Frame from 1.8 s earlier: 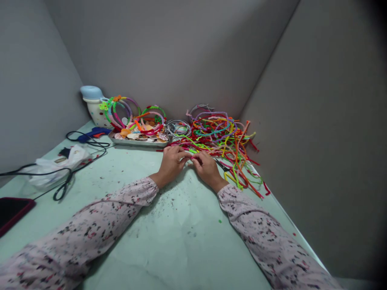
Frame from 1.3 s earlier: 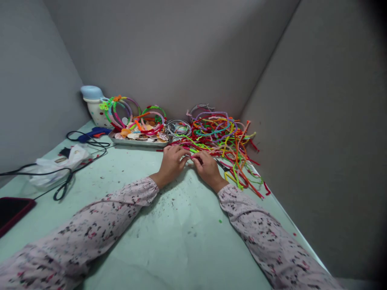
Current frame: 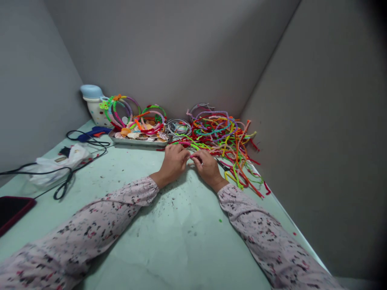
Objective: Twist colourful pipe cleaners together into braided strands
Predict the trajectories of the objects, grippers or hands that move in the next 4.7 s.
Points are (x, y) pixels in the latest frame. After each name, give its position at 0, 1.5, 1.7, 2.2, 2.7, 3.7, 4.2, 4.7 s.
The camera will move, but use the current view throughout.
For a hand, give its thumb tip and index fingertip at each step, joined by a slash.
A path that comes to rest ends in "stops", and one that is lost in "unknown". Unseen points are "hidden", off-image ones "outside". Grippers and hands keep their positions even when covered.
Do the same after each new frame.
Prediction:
pink pipe cleaner: (190, 157) (190, 160) (190, 161) (189, 162) (188, 163) (187, 166) (187, 164) (186, 159)

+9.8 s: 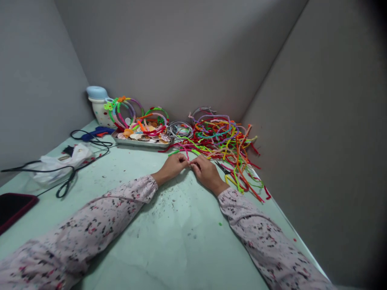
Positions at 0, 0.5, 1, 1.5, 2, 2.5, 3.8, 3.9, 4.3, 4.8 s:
left hand: (188, 162)/(186, 165) (186, 163)/(185, 166) (186, 162)/(184, 166) (188, 162)/(189, 158) (189, 162)/(191, 159) stops

